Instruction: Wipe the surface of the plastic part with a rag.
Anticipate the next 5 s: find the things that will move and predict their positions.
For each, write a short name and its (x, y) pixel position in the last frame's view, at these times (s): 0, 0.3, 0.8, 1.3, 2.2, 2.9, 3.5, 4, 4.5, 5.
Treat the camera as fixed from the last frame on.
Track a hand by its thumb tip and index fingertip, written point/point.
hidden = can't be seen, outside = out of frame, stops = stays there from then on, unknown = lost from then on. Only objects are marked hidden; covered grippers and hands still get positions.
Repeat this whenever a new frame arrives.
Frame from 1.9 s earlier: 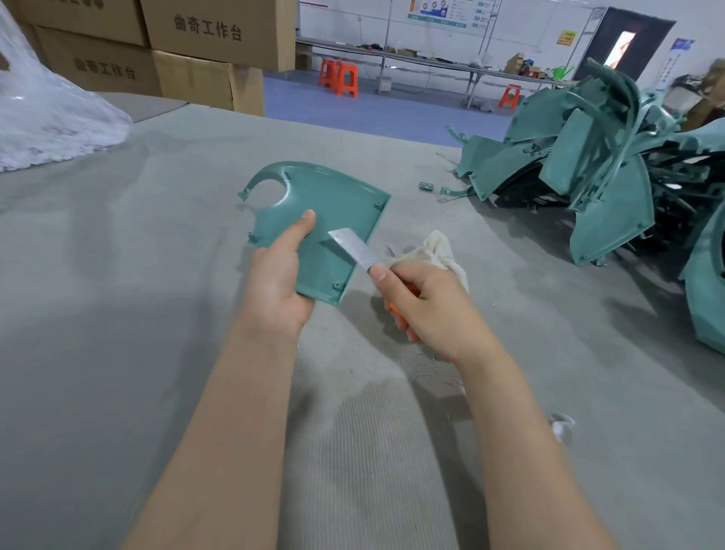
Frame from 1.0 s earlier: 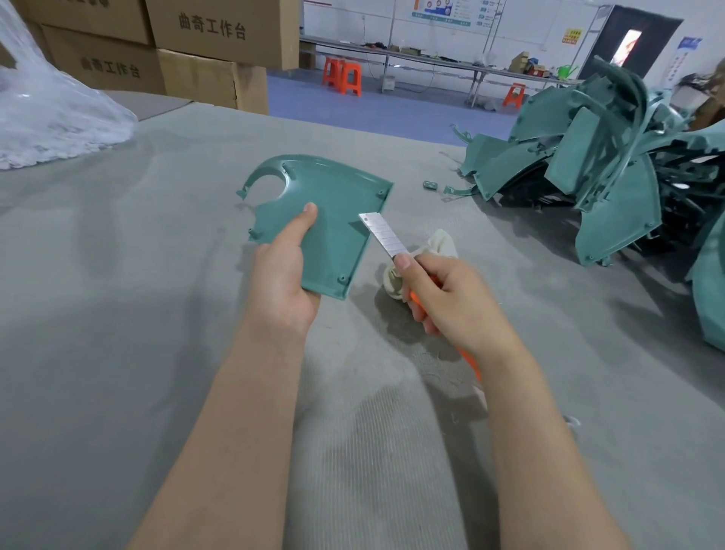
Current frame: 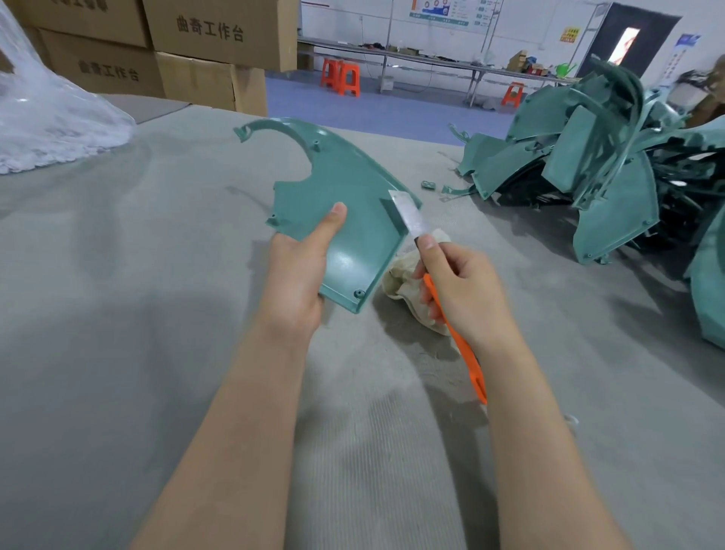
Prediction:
green curved plastic panel: (346, 215) (358, 219) (335, 219) (359, 229) (413, 270) (384, 267) (393, 228) (390, 278) (396, 264) (372, 294)
orange utility knife: (439, 301) (493, 291) (516, 331) stops
off-white rag: (415, 284) (415, 284) (416, 268) (392, 209) (487, 242) (452, 246) (505, 238) (418, 204) (512, 242) (404, 220)
left hand: (342, 208)/(341, 198) (358, 218)/(356, 203) (336, 219)/(329, 210) (378, 231)/(390, 219) (416, 264)/(432, 263) (430, 321)/(413, 246) (382, 227)/(388, 229) (403, 259)/(409, 269) (389, 250)/(387, 264) (384, 258)/(389, 267)
right hand: (422, 233)/(420, 281) (483, 260)/(503, 234) (397, 281)/(423, 239) (389, 226)/(405, 183) (483, 238)/(453, 264) (413, 265)/(411, 250) (488, 222)/(484, 211) (426, 219)/(413, 189) (529, 253)/(511, 256) (407, 220)/(413, 192)

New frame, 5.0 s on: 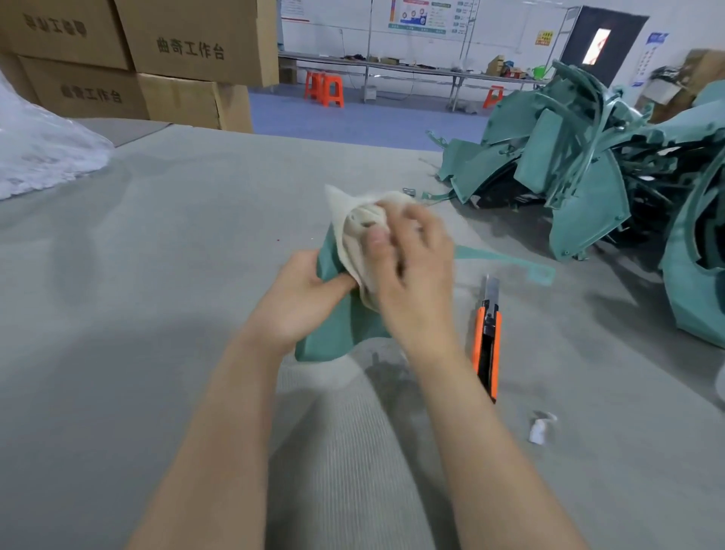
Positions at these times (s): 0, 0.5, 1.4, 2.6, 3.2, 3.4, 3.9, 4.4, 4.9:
green curved plastic panel: (349, 304) (369, 285) (334, 232) (382, 261) (381, 257) (349, 228) (347, 223) (353, 253) (353, 257)
orange utility knife: (488, 340) (488, 340) (488, 340) (488, 340) (488, 340) (488, 340) (467, 343) (447, 294) (451, 304)
off-white rag: (362, 232) (439, 239) (391, 314) (414, 269) (441, 260) (423, 270) (367, 330) stops
left hand: (358, 268)/(364, 277) (369, 268)/(368, 284) (315, 226)/(322, 219) (375, 262)/(373, 273) (364, 260)/(363, 278) (335, 236)/(340, 246) (334, 233)/(338, 238) (329, 276)/(340, 274) (326, 282)/(343, 274)
right hand: (376, 230)/(382, 202) (456, 242)/(446, 259) (400, 274)/(392, 256) (431, 234)/(415, 215) (449, 249)/(439, 236) (437, 242)/(437, 237) (458, 317)/(480, 292) (439, 250)/(449, 245) (432, 265)/(435, 294)

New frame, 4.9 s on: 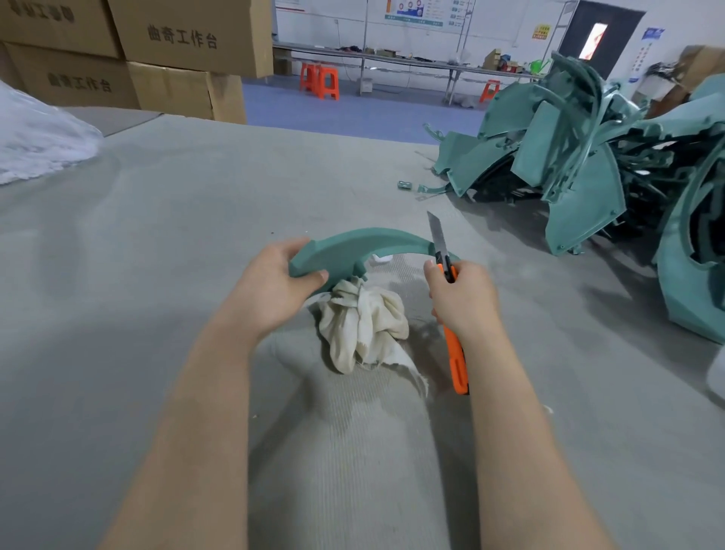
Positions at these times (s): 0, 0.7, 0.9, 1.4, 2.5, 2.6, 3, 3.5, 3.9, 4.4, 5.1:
orange utility knife: (449, 297) (413, 290) (409, 291) (424, 291) (427, 299) (427, 299) (418, 295) (426, 292) (413, 294) (427, 293) (384, 300)
left hand: (322, 275)/(339, 267) (324, 273)/(339, 267) (324, 273)/(337, 267) (325, 270)/(340, 265) (328, 275)/(342, 267) (330, 275)/(342, 268) (331, 274)/(345, 269) (333, 273)/(354, 264) (332, 274)/(353, 265) (332, 274)/(352, 265) (331, 271)/(350, 257)
right hand: (429, 258)/(432, 288) (383, 256)/(400, 284) (375, 256)/(393, 280) (391, 256)/(410, 285) (415, 246)/(408, 290) (413, 247)/(408, 289) (407, 248)/(406, 290) (415, 249)/(411, 286) (399, 251)/(398, 291) (418, 248)/(411, 287) (365, 257)/(376, 301)

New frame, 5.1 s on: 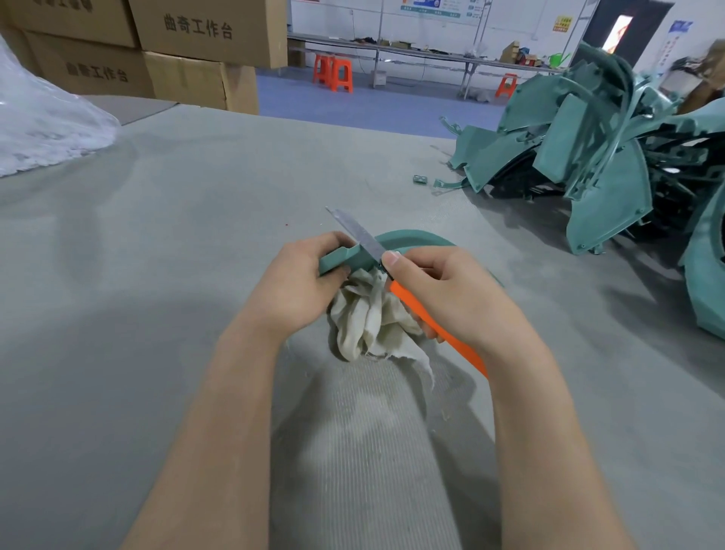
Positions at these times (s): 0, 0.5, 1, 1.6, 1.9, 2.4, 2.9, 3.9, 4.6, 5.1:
green curved plastic panel: (362, 256) (363, 229) (348, 234) (356, 237) (357, 244) (364, 235) (361, 236) (364, 232) (360, 239) (338, 229)
orange utility knife: (406, 295) (377, 296) (384, 287) (415, 261) (401, 249) (443, 268) (407, 277) (422, 272) (449, 290) (450, 264)
left hand: (347, 264)/(366, 250) (335, 251)/(349, 242) (326, 248)/(349, 231) (332, 253)/(357, 238) (341, 258)/(363, 239) (338, 252)/(363, 225) (335, 250)/(360, 221) (333, 256)/(357, 220) (346, 223)/(340, 236) (324, 221)/(323, 222)
right hand: (384, 250)/(394, 296) (356, 247)/(361, 292) (364, 232)/(370, 271) (371, 214)/(384, 248) (366, 239)/(379, 243) (402, 224)/(413, 253) (391, 229)/(411, 281) (384, 221)/(388, 254) (421, 242)/(421, 240) (439, 218)/(437, 267)

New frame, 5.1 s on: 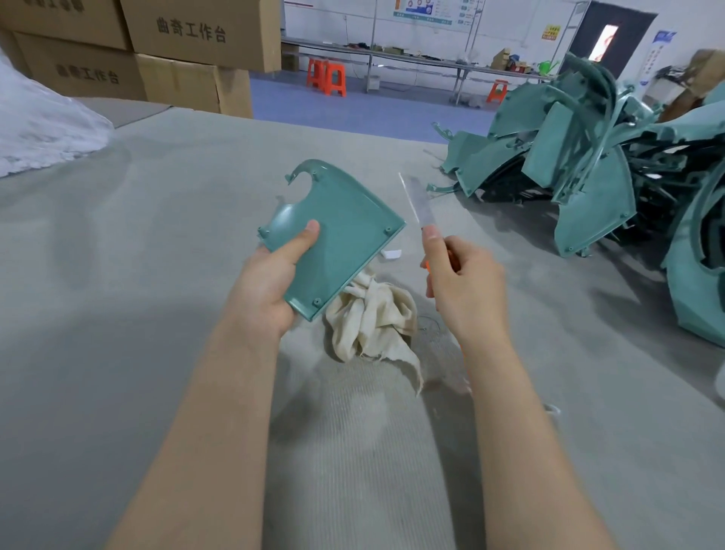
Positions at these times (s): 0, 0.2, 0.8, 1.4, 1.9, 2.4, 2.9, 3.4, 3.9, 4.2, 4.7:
orange utility knife: (442, 266) (442, 265) (420, 271) (434, 264) (435, 263) (414, 269) (432, 264) (435, 264) (427, 265) (433, 264) (435, 264)
left hand: (319, 224)/(318, 225) (318, 223)/(319, 222) (317, 222)/(318, 223) (323, 226)/(326, 230) (324, 227)/(328, 234) (320, 227)/(325, 235) (323, 227)/(328, 233) stops
right hand: (431, 221)/(430, 269) (424, 224)/(427, 272) (400, 232)/(408, 279) (417, 224)/(422, 271) (421, 223)/(426, 271) (393, 231)/(406, 280) (418, 222)/(423, 273) (422, 221)/(426, 270) (410, 225)/(418, 274) (417, 223)/(424, 273) (421, 222)/(427, 273)

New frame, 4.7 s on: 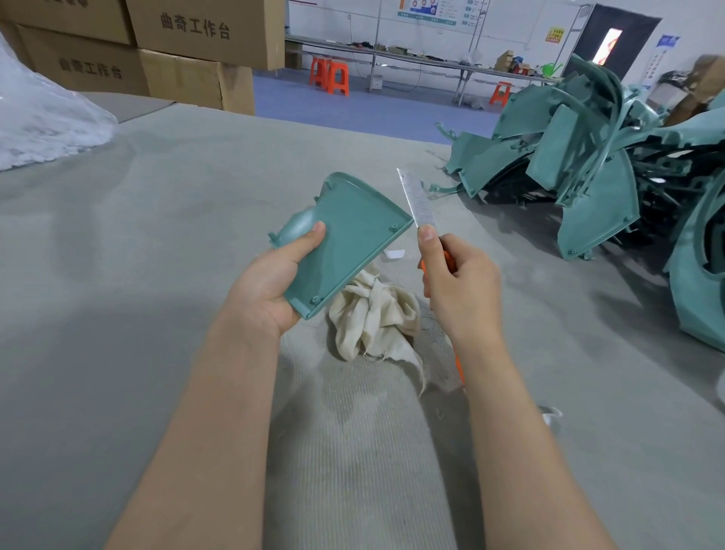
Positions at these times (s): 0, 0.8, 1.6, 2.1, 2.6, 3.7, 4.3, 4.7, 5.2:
green curved plastic panel: (341, 237) (339, 236) (339, 234) (338, 234) (335, 236) (318, 229) (299, 221) (303, 221) (287, 220)
orange utility knife: (439, 264) (439, 270) (436, 273) (436, 273) (420, 274) (397, 277) (410, 274) (408, 276) (380, 306)
left hand: (330, 229)/(334, 237) (327, 227)/(332, 234) (325, 222)/(328, 226) (324, 223)/(327, 227) (325, 224)/(326, 229) (309, 215)/(319, 220) (289, 210)/(294, 214) (291, 210)/(296, 211) (277, 211)/(283, 215)
right hand: (426, 222)/(431, 273) (431, 221)/(430, 272) (422, 227)/(426, 275) (425, 227)/(428, 276) (405, 231)/(415, 280) (368, 253)/(394, 298) (382, 250)/(402, 294) (380, 253)/(402, 296) (345, 291)/(374, 324)

